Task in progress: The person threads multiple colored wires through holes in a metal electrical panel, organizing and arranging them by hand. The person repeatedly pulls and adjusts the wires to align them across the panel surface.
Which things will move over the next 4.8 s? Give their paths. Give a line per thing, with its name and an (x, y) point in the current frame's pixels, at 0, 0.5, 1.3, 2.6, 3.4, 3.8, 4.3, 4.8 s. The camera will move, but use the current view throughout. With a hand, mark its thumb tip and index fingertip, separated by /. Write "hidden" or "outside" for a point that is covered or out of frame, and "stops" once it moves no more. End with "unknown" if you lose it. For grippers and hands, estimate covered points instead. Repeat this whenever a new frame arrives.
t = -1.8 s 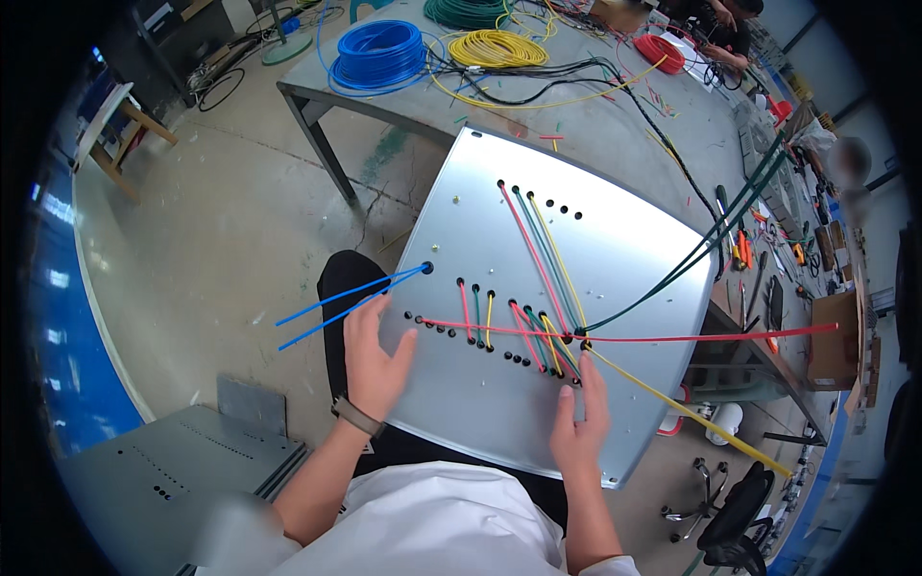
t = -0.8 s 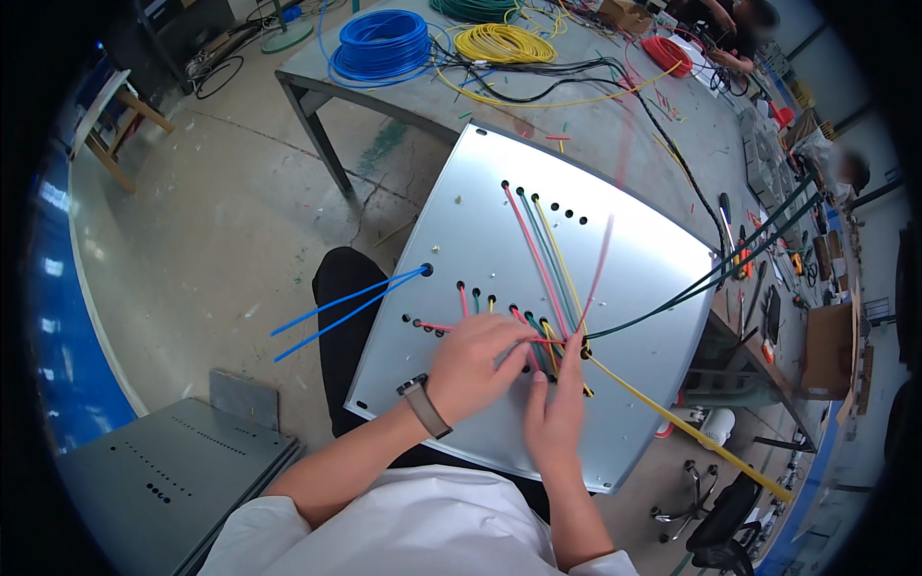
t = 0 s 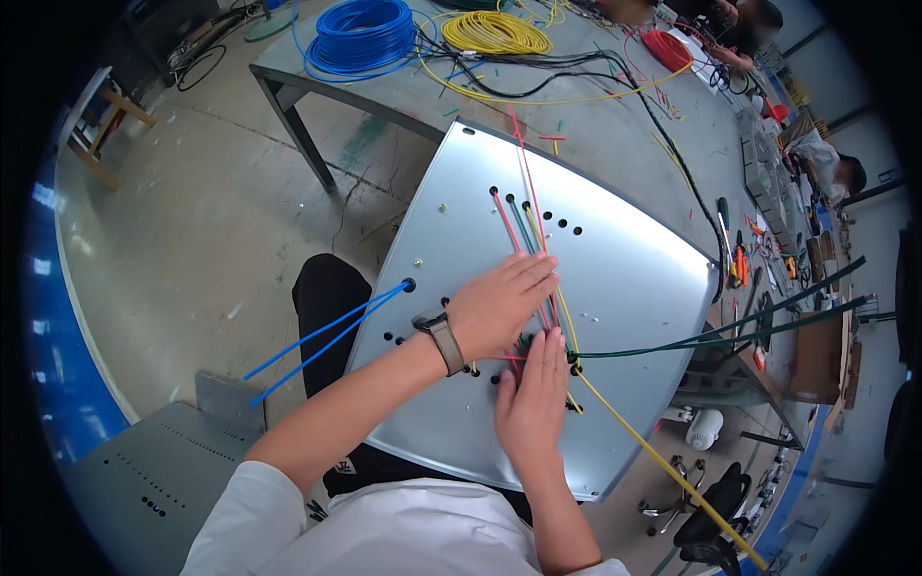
red wire: (537, 223) (546, 221) (544, 220) (551, 199) (580, 198) (587, 219) (571, 213) (562, 240)
left hand: (530, 302)/(553, 273) (525, 236)/(543, 206) (524, 242)/(542, 208) (525, 236)/(548, 209) (552, 276)/(572, 239) (552, 296)/(572, 261) (532, 278)/(542, 227) (515, 288)/(524, 247)
right hand: (515, 372)/(547, 332) (551, 250)/(555, 244) (549, 253)/(552, 251) (548, 230)/(546, 237) (552, 281)/(555, 277) (548, 302)/(553, 295) (543, 263)/(547, 255) (543, 239)/(547, 225)

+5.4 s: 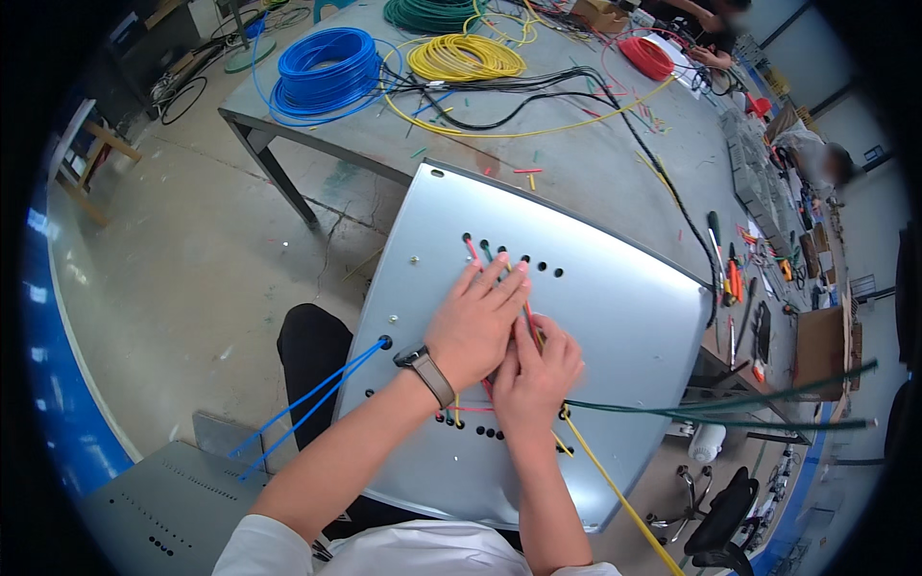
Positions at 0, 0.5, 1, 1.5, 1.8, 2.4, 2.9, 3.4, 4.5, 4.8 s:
green wire: (728, 403) (728, 403) (707, 384) (711, 392) (719, 388) (688, 395) (729, 457) (678, 449) outside (384, 528)
green wire: (728, 422) (728, 422) (712, 392) (718, 396) (728, 393) (716, 450) (707, 422) (679, 380) (689, 390) (689, 390)
left hand: (506, 319)/(524, 282) (549, 396)/(556, 371) (578, 395)/(574, 385) (576, 392)/(572, 384) (577, 391)/(573, 384) (601, 415)/(597, 399) (609, 416)/(611, 396) (599, 395)/(599, 384) (461, 458)/(469, 445) (422, 439)/(423, 426)
right hand: (515, 348)/(522, 323) (545, 468)/(538, 458) (594, 412)/(594, 394) (583, 395)/(586, 384) (588, 393)/(591, 390) (583, 397)/(584, 390) (582, 396)/(580, 385) (580, 393)/(580, 383) (547, 461)/(550, 443) (529, 440)/(550, 401)

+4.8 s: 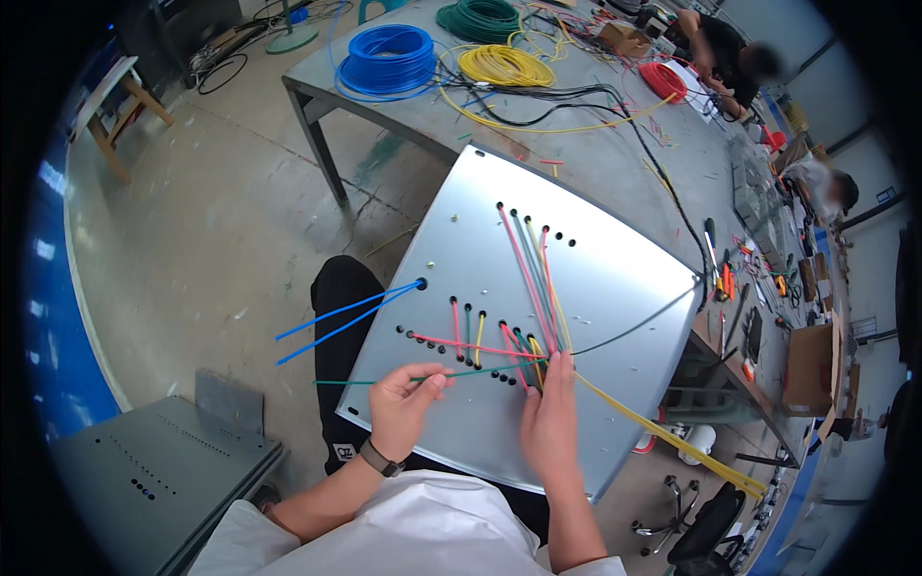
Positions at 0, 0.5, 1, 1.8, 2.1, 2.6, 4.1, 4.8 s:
green wire: (435, 376) (424, 361) (432, 356) (426, 349) (427, 349) (430, 341) (483, 357) (486, 358)
left hand: (441, 378)/(443, 368) (427, 359)/(428, 351) (419, 352)/(419, 344) (407, 346)/(407, 344) (411, 346)/(410, 343) (409, 341)/(411, 339) (541, 419)/(522, 347) (528, 428)/(513, 360)
right hand: (536, 394)/(558, 357) (550, 396)/(552, 355) (540, 396)/(544, 360) (507, 300)/(522, 265) (507, 301)/(517, 272) (467, 347)/(464, 337) (546, 361)/(555, 352) (533, 381)/(536, 369)

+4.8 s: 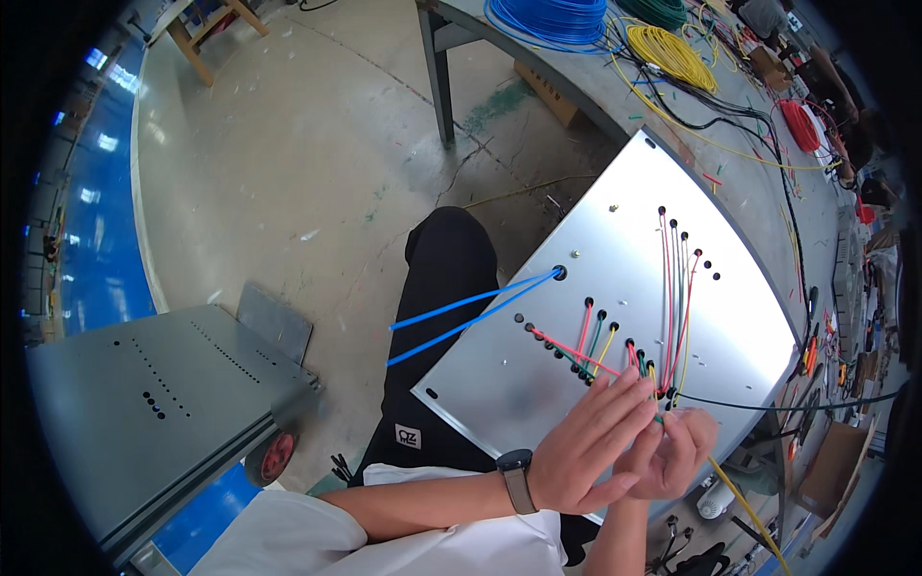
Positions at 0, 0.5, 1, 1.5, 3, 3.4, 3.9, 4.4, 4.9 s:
green wire: (605, 379) (576, 365) (597, 370) (617, 375) stops
green wire: (792, 409) (792, 409) (792, 409) (792, 409) (719, 266) (734, 254) (757, 251) (773, 324) (757, 320)
left hand: (636, 475)/(649, 400) (614, 456)/(622, 391) (535, 389)/(542, 345) (566, 402)/(587, 366) (664, 314)/(681, 280) (681, 279)/(705, 251) (697, 298)/(726, 271) (731, 392)/(744, 368) (726, 383)/(739, 359)
right hand: (651, 421)/(665, 415) (614, 414)/(629, 410) (550, 380)/(557, 349) (684, 455)/(682, 448) (693, 285)/(691, 284) (696, 280)/(687, 285) (711, 303)/(708, 297) (716, 404)/(721, 393) (714, 397)/(721, 386)

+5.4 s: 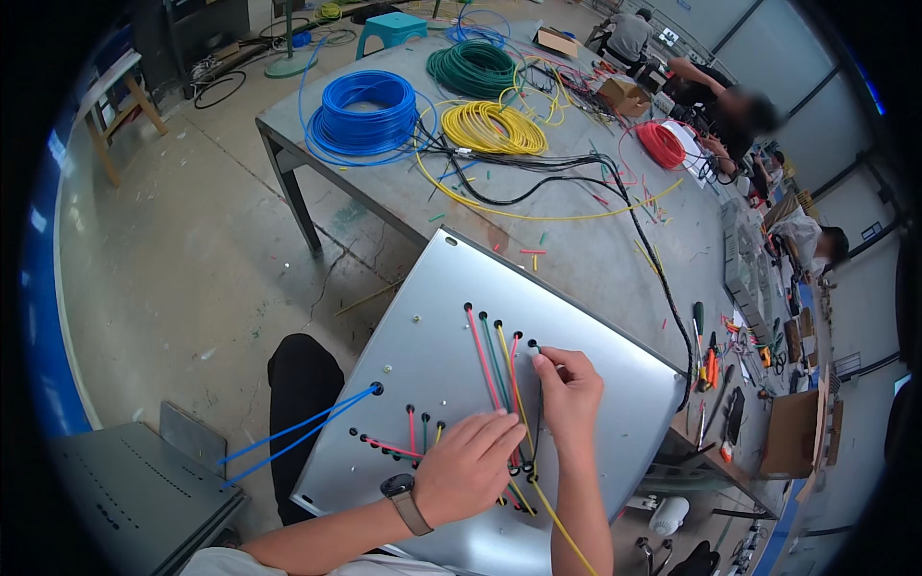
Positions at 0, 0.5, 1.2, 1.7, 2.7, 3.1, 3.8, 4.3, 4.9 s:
yellow wire: (565, 530) (565, 530) (624, 540) (634, 549) (397, 535) (389, 483) (384, 490) (386, 484) (362, 477)
yellow wire: (568, 534) (568, 534) (628, 546) (636, 555) (615, 556) stops
left hand: (501, 462)/(521, 428) (513, 536)/(529, 520) (501, 531)/(510, 514) (552, 511)/(558, 502) (439, 497)/(443, 490) (400, 470)/(411, 472) (385, 466)/(383, 460) (387, 463)/(388, 456) (392, 456)/(389, 452)
right hand: (541, 358)/(545, 350) (563, 391)/(565, 375) (537, 480)/(540, 470) (532, 482)/(533, 470) (507, 508)/(514, 486) (482, 504)/(496, 470) (472, 495)/(468, 478) (427, 473)/(424, 463) (417, 460)/(418, 456)

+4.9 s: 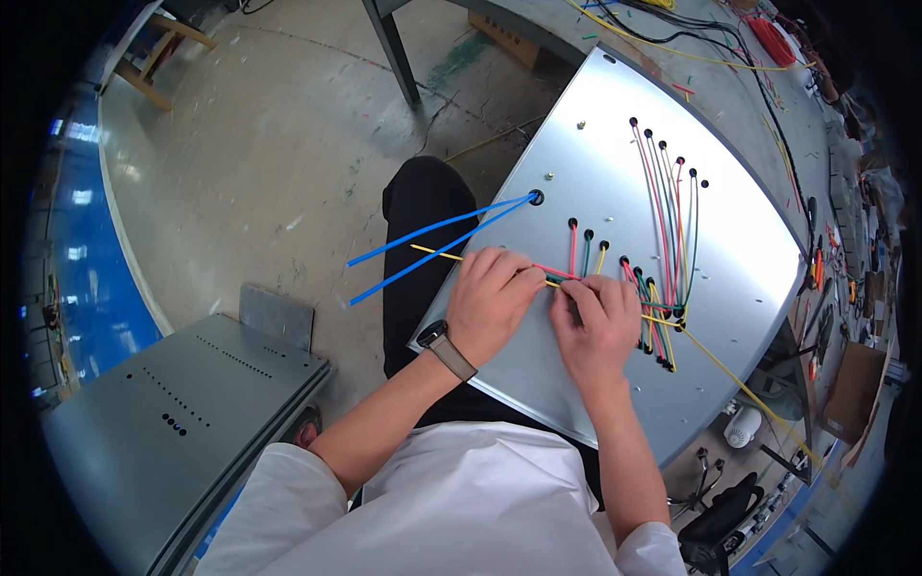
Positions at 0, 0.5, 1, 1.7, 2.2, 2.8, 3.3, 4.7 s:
yellow wire: (549, 284) (556, 285) (574, 299) (655, 330) (611, 388) (588, 381) (568, 313) (621, 309)
yellow wire: (756, 399) (756, 399) (756, 399) (756, 399) (756, 399) (756, 399) (756, 399) (764, 434)
left hand: (538, 287)/(536, 281) (533, 298)/(552, 275) (625, 352)/(652, 294) (631, 371)/(652, 312) (590, 406)/(611, 371) (452, 210)/(461, 198) (500, 207)/(509, 205) (535, 336)/(562, 281)
right hand: (564, 294)/(570, 287) (568, 293)/(572, 286) (651, 313)/(663, 304) (650, 333)/(660, 325) (607, 386)/(616, 382) (584, 394)/(593, 390) (561, 325)/(566, 314) (677, 351)/(685, 339)

